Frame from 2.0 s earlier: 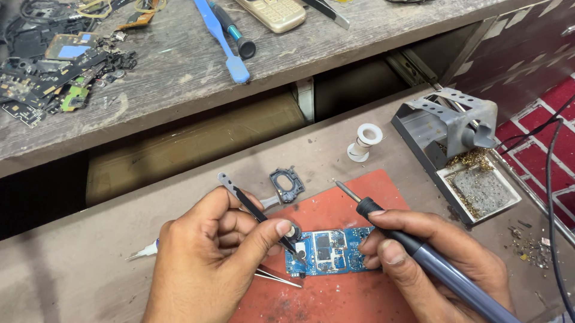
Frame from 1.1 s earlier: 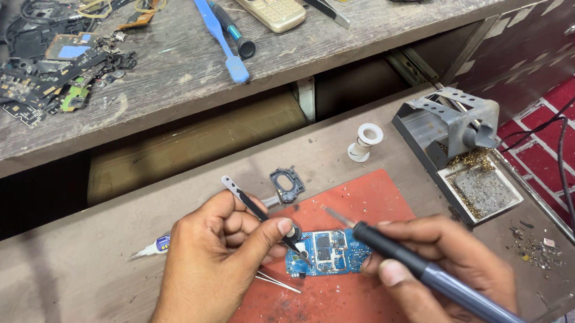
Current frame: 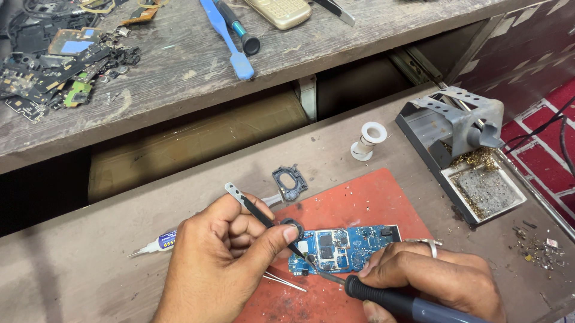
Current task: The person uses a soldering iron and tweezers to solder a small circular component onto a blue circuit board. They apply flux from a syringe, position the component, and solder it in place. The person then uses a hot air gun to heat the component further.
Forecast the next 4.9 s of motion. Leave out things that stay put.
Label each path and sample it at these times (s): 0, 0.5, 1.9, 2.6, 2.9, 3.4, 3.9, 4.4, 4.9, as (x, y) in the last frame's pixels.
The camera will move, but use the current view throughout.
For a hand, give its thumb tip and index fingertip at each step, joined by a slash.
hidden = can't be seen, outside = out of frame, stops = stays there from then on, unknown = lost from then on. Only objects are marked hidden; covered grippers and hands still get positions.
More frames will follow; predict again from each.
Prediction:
blue-grey soldering iron: (413, 307) (411, 273) (443, 274) (461, 272) (465, 274) (469, 275) (479, 278) (494, 280) (503, 285)
black tweezers with perforated silver end: (268, 223) (334, 231) (373, 240) (390, 240) (395, 242) (399, 243) (410, 247) (422, 252) (430, 255)
left hand: (287, 232)/(273, 222) (347, 235)/(337, 231) (383, 244)/(374, 239) (399, 244)/(391, 240) (404, 246)/(396, 242) (410, 248)/(401, 244) (420, 251)/(412, 247) (432, 256)/(423, 254) (438, 258)/(430, 253)
right hand: (364, 296)/(378, 288) (387, 270)/(393, 265) (420, 271)/(423, 263) (439, 265)/(442, 259) (444, 269)/(449, 263) (446, 271)/(447, 264) (459, 272)/(459, 266) (472, 278)/(470, 271) (479, 282)/(477, 276)

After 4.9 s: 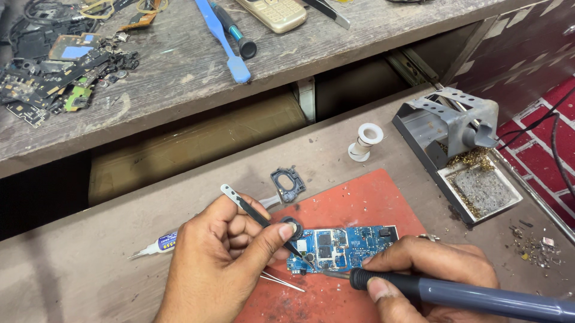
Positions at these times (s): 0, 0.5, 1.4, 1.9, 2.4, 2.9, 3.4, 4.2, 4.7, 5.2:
blue-grey soldering iron: (428, 290) (438, 312) outside (486, 319) (494, 314) outside outside outside outside outside
black tweezers with perforated silver end: (265, 223) (261, 242) (297, 260) (320, 258) (334, 257) (346, 258) (358, 261) (362, 259) (345, 273) (357, 296)
left hand: (281, 228)/(266, 219) (279, 248)/(264, 237) (314, 262)/(297, 261) (340, 261)/(321, 262) (351, 258)/(337, 259) (361, 260)/(348, 257) (372, 262)/(359, 256) (375, 261)/(362, 253) (361, 276)/(349, 271) (375, 300)/(363, 299)
right hand: (376, 283)/(376, 269) (385, 302)/(383, 283) (424, 318)/(418, 299) (436, 313)/(432, 294) (448, 310)/(445, 292) (449, 319)/(449, 299) (455, 319)/(461, 304) (460, 316)/(468, 301) outside/(453, 315) outside

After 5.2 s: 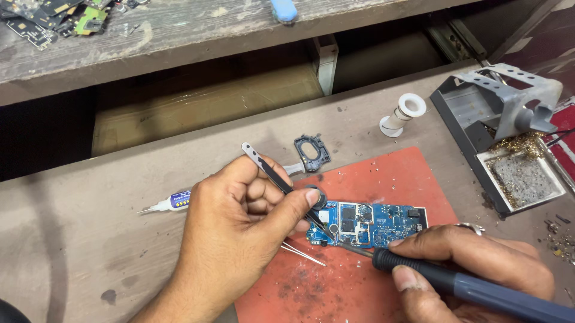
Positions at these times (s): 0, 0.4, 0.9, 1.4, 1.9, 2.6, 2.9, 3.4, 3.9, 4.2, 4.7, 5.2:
blue-grey soldering iron: (456, 284) (469, 279) (469, 276) (466, 272) (470, 269) (474, 272) (472, 271) (473, 275) (480, 274) (478, 273) (481, 279) (483, 280)
black tweezers with perforated silver end: (287, 189) (303, 187) (307, 186) (308, 183) (312, 183) (315, 186) (317, 186) (320, 189) (323, 190) (324, 189) (329, 195) (334, 197)
left hand: (305, 195)/(293, 193) (321, 193)/(308, 189) (328, 193)/(313, 189) (330, 192)/(316, 188) (333, 189)/(319, 187) (334, 192)/(322, 187) (335, 193)/(323, 186) (339, 195)/(327, 191) (344, 195)/(330, 193) (344, 197)/(332, 192) (349, 202)/(335, 200) (352, 203)/(341, 201)
right hand: (406, 268)/(406, 245) (419, 263)/(416, 241) (417, 261)/(420, 239) (416, 256)/(418, 235) (422, 252)/(421, 234) (426, 256)/(426, 235) (425, 256)/(424, 236) (424, 260)/(427, 239) (431, 257)/(430, 239) (432, 259)/(431, 241) (431, 263)/(433, 245) (431, 263)/(437, 243)

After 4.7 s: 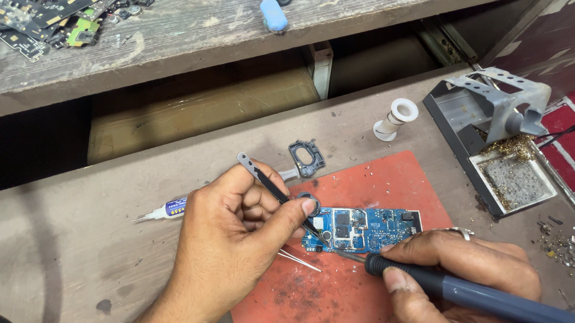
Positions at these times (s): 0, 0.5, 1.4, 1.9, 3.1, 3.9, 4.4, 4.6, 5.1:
blue-grey soldering iron: (447, 288) (449, 288) (462, 281) (489, 263) outside outside outside outside outside
black tweezers with perforated silver end: (281, 197) (287, 199) (297, 199) (305, 201) (467, 73) (472, 118) (474, 121) (475, 124) (433, 95)
white solder wire spool: (394, 120) (394, 120) (394, 120) (394, 120) (441, 107) (454, 131) (449, 134) (449, 137) (417, 116)
left hand: (303, 205)/(289, 202) (308, 206)/(295, 203) (317, 207)/(305, 200) (321, 209)/(308, 200) (437, 110)/(444, 88) (475, 141)/(483, 104) (473, 143)/(473, 109) (473, 144)/(475, 111) (434, 125)/(442, 91)
right hand: (395, 270)/(397, 250) (395, 270)/(401, 248) (412, 267)/(408, 245) (453, 249)/(441, 222) outside outside outside outside outside

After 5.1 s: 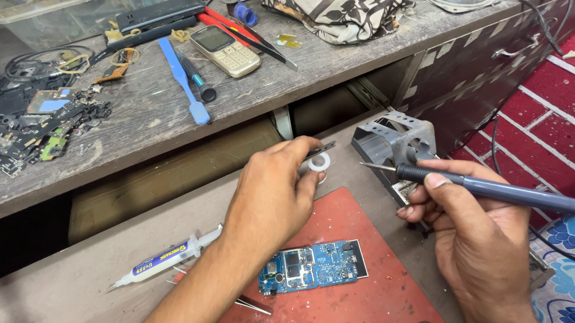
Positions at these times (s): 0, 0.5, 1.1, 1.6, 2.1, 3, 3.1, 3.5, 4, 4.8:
blue-grey soldering iron: (467, 185) (466, 188) (423, 281) (409, 303) (405, 305) (400, 311) (399, 311) (401, 309) (405, 309) (414, 303)
black tweezers with perforated silver end: (311, 153) (288, 151) (238, 252) (242, 257) (247, 260) (250, 263) (250, 262) (251, 262) (253, 263) (244, 258)
white solder wire spool: (318, 164) (328, 172) stops
left hand: (316, 175)/(317, 149) (295, 173)/(294, 138) (254, 271)/(248, 252) (257, 273)/(255, 260) (263, 278)/(260, 262) (265, 282)/(263, 266) (265, 282)/(264, 267) (267, 281)/(265, 266) (268, 283)/(267, 266) (261, 276)/(260, 261)
right hand: (441, 181)/(426, 165) (441, 183)/(427, 164) (380, 277)/(380, 248) (371, 303)/(371, 282) (370, 306)/(368, 286) (360, 313)/(365, 293) (360, 312)/(365, 292) (363, 312)/(366, 292) (368, 312)/(369, 293) (377, 304)/(378, 287)

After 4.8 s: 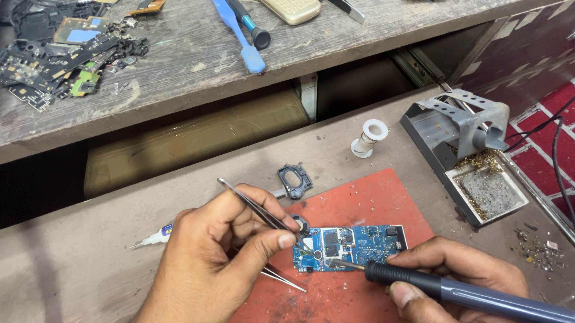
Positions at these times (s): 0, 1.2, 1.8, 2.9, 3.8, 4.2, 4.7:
blue-grey soldering iron: (446, 290) (436, 295) (436, 296) (464, 290) (502, 264) outside outside
black tweezers with perforated silver end: (264, 214) (279, 223) (280, 224) (278, 223) (278, 199) (379, 142) (561, 83)
left hand: (281, 236)/(281, 219) (296, 248)/(296, 233) (297, 247)/(295, 232) (292, 246)/(294, 232) (305, 220)/(302, 193) (400, 166)/(406, 123) (549, 116)/(562, 78)
right hand: (401, 285)/(403, 267) (390, 293)/(393, 273) (390, 292)/(394, 274) (417, 279)/(418, 247) (454, 256)/(440, 234) outside/(539, 182) outside

